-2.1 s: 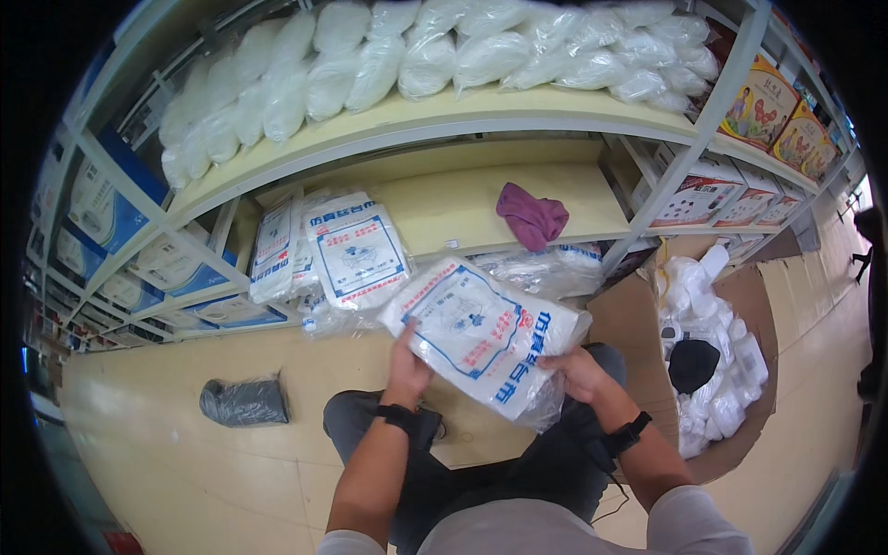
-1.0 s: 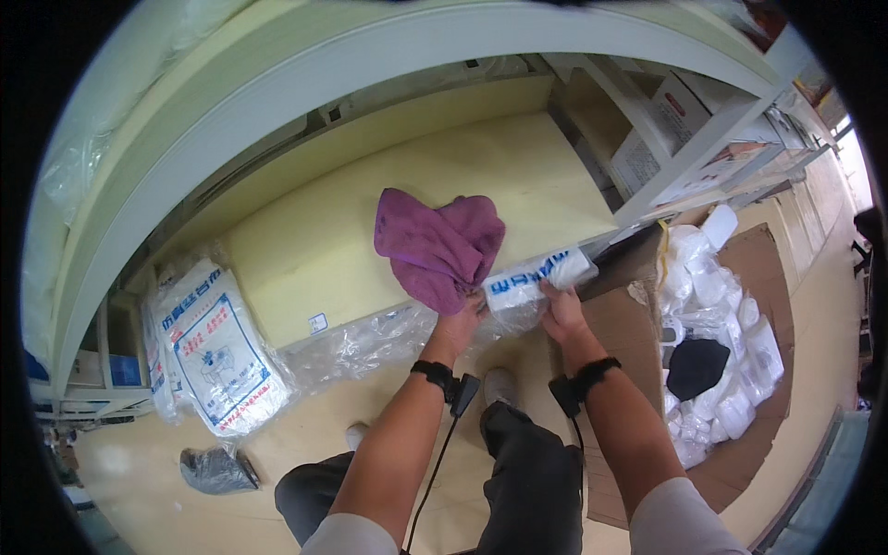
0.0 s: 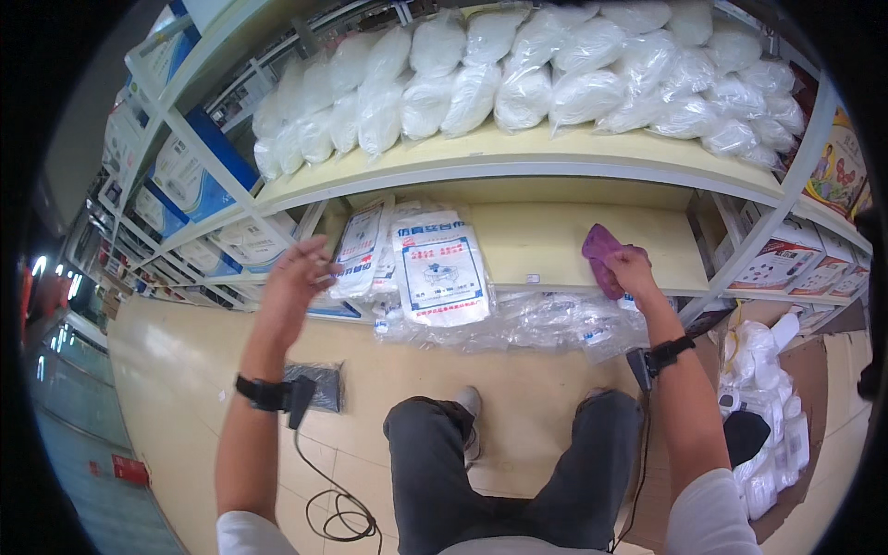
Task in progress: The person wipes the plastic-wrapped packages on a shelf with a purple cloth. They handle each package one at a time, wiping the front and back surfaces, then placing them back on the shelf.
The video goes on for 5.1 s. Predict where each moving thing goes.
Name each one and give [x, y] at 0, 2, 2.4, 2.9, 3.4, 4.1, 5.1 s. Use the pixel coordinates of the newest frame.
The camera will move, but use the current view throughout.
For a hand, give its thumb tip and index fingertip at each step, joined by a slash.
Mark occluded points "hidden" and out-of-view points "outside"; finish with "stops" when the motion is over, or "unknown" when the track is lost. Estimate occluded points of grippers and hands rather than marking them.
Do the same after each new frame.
purple cloth: [605, 258] [577, 262] [562, 277] [511, 291] [521, 290] [553, 283] [610, 265]
white plastic-wrapped package with blue print: [440, 271] [516, 256] [514, 256] [517, 246] [519, 247] [527, 249] [530, 270]
left hand: [313, 256]/[325, 240] [498, 300]/[513, 302] [508, 321]/[514, 312] [516, 313]/[518, 296] [501, 300]/[517, 296] [515, 306]/[524, 305] [521, 316]/[522, 312]
right hand: [605, 261]/[603, 268] [580, 288]/[582, 263] [569, 295]/[562, 280] [533, 309]/[513, 292] [531, 319]/[512, 307] [565, 303]/[550, 289] [596, 279]/[589, 264]

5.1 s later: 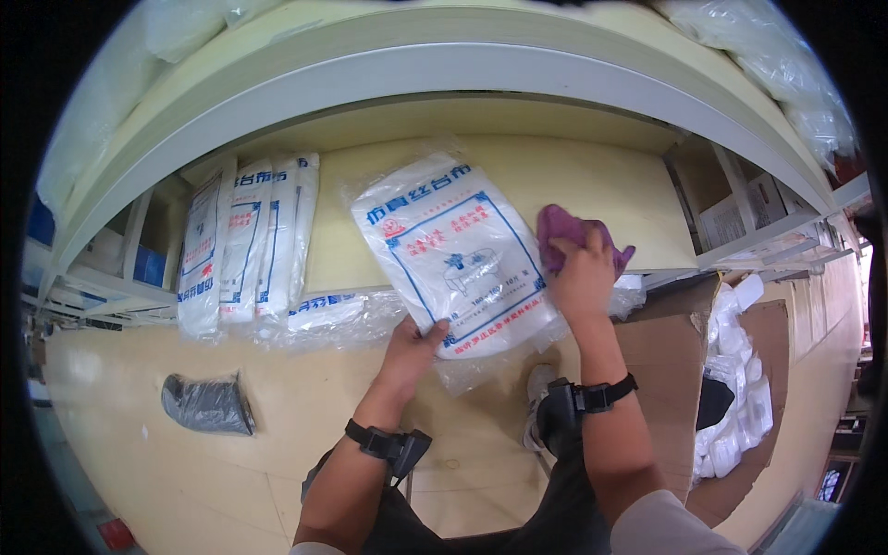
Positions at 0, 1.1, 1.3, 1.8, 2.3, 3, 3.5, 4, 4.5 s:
purple cloth: [579, 240] [529, 232] [561, 219] [565, 220] [510, 226] [446, 267] [587, 244] [459, 284] [490, 248]
white plastic-wrapped package with blue print: [455, 258] [476, 302] [476, 299] [469, 324] [477, 333] [453, 249] [487, 231] [480, 238] [452, 230]
left hand: [447, 322]/[446, 310] [447, 330]/[445, 322] [447, 326]/[442, 316] [428, 326]/[430, 319] [438, 327]/[444, 320] [376, 301]/[427, 276] [431, 304]/[440, 300] [452, 315]/[452, 295] [439, 309]/[437, 288]
right hand: [556, 260]/[546, 237] [539, 260]/[529, 238] [555, 254]/[552, 214] [566, 246]/[561, 227] [514, 261]/[497, 241] [451, 319]/[446, 263] [573, 228]/[588, 208] [468, 310]/[444, 293] [499, 292]/[482, 255]

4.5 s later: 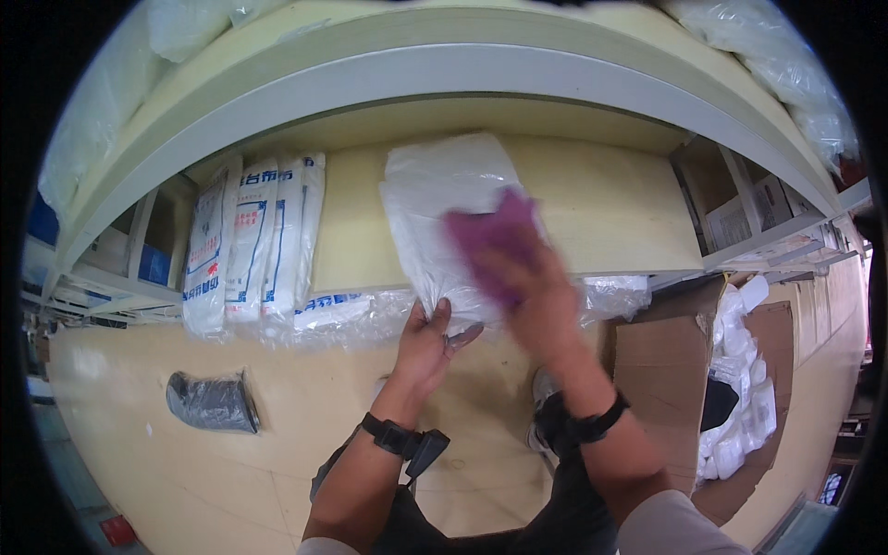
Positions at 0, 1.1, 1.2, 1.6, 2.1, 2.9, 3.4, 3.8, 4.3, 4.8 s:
purple cloth: [497, 247] [579, 241] [583, 227] [544, 240] [489, 253] [573, 229] [579, 224] [454, 275] [630, 223] [586, 234]
white plastic-wrapped package with blue print: [458, 229] [460, 242] [469, 248] [480, 268] [483, 297] [497, 314] [492, 316] [505, 313] [480, 314] [468, 258]
left hand: [445, 308]/[443, 287] [451, 324]/[453, 311] [460, 330]/[462, 316] [456, 331]/[455, 321] [450, 320]/[451, 316] [464, 328]/[462, 333] [456, 322]/[453, 338] [465, 331]/[451, 348] [452, 326]/[450, 336] [441, 361]/[441, 342]
right hand: [506, 292]/[489, 254] [588, 260]/[598, 227] [589, 249]/[598, 216] [545, 267]/[528, 242] [500, 280]/[475, 256] [559, 251]/[549, 218] [570, 244]/[565, 219] [472, 301]/[442, 282] [617, 243]/[641, 201] [573, 264]/[543, 289]

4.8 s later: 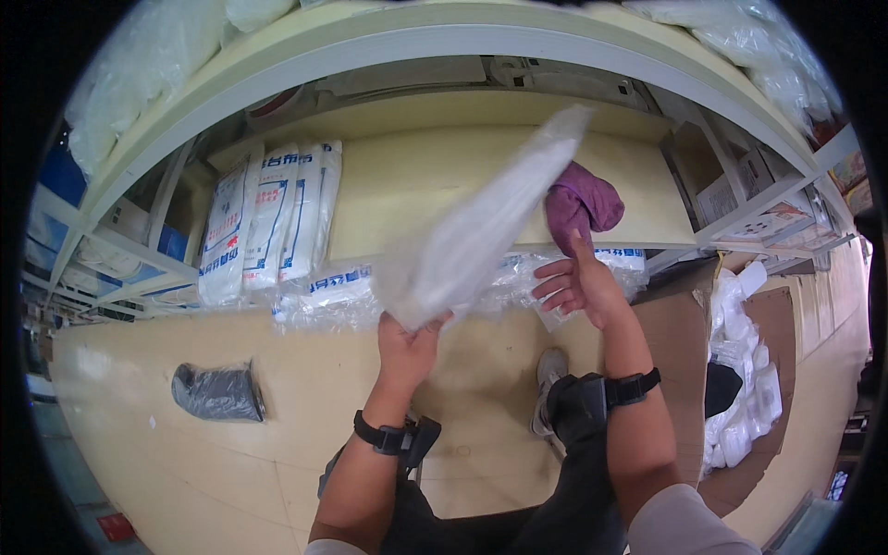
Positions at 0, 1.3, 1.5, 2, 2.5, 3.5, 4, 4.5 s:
purple cloth: [581, 205] [581, 205] [581, 205] [581, 205] [581, 205] [553, 213] [520, 217] [610, 216]
white plastic-wrapped package with blue print: [475, 229] [607, 324] [592, 298] [590, 277] [563, 286] stops
white plastic-wrapped package with blue print: [225, 233] [225, 233] [225, 233] [225, 233] [225, 233] [220, 223] [239, 222] [427, 203]
left hand: [450, 315]/[451, 298] [567, 307]/[573, 280] [543, 270]/[543, 252] [543, 260]/[535, 250] [503, 274]/[508, 274] [215, 276]/[222, 277] [267, 212]/[275, 208] [491, 279]/[488, 284]
right hand: [571, 234]/[545, 261] [641, 319]/[640, 294] [637, 296]/[634, 279] [620, 286]/[617, 282] [614, 277]/[618, 267] [554, 214]/[562, 186] [539, 207]/[543, 188] [613, 204]/[613, 197]

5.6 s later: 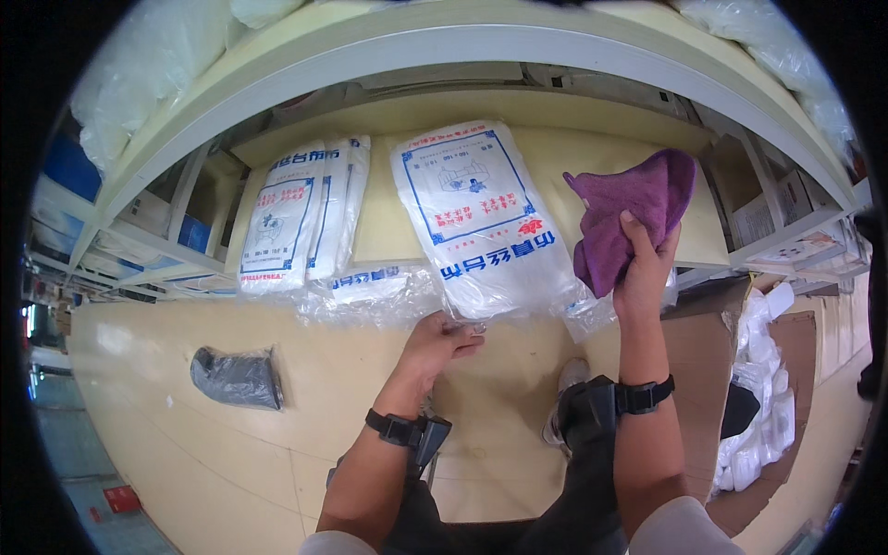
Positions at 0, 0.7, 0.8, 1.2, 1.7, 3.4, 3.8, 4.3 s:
purple cloth: [627, 215] [534, 246] [589, 233] [559, 223] [611, 235] [569, 207] [580, 211] [496, 223]
white plastic-wrapped package with blue print: [480, 219] [475, 212] [484, 211] [480, 214] [480, 218] [513, 252] [526, 274] [537, 280]
left hand: [471, 327]/[471, 318] [463, 312]/[469, 293] [462, 309]/[469, 293] [478, 303]/[477, 302] [462, 299]/[460, 291] [489, 296]/[486, 289] [479, 304]/[484, 292] [485, 303]/[483, 291]
right hand: [626, 215]/[649, 195] [553, 275]/[547, 255] [590, 263]/[592, 239] [569, 265]/[571, 233] [615, 250]/[630, 221] [572, 238]/[575, 196] [587, 242]/[579, 213] [528, 254]/[512, 229]

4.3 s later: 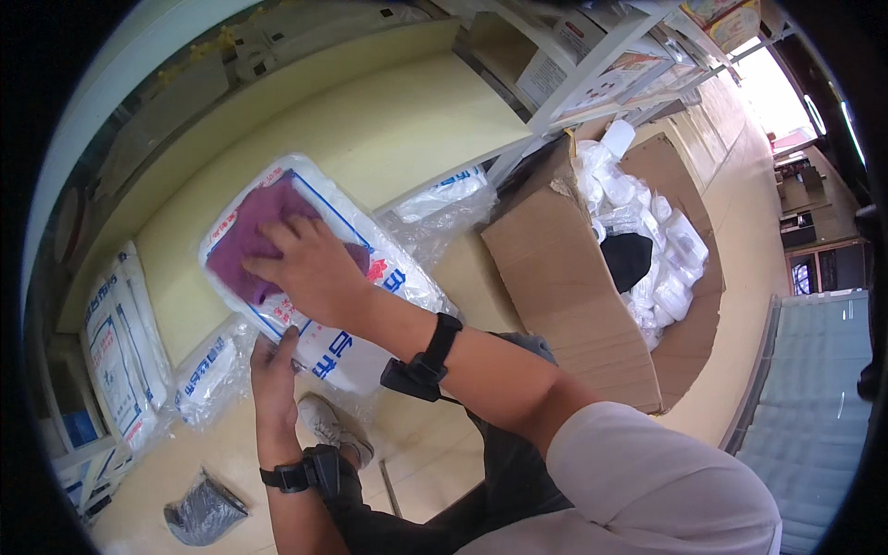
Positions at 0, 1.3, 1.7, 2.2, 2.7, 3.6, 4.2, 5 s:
purple cloth: [271, 239] [322, 173] [355, 160] [212, 285] [325, 123] [318, 178] [321, 176] [243, 222]
white plastic-wrapped package with blue print: [322, 275] [324, 293] [320, 296] [257, 259] [298, 277] [314, 295] [310, 292] [298, 290]
left hand: [289, 330]/[286, 316] [292, 320]/[299, 315] [285, 324]/[292, 319] [261, 316]/[263, 297] [267, 331]/[285, 333] [290, 328]/[297, 317] [282, 317]/[290, 310] [280, 330]/[265, 310]
right hand: [288, 263]/[260, 250] [348, 197]/[323, 165] [367, 188]/[353, 172] [253, 324]/[221, 265] [321, 180]/[329, 147] [350, 206]/[326, 180] [336, 199]/[316, 186] [286, 261]/[236, 253]

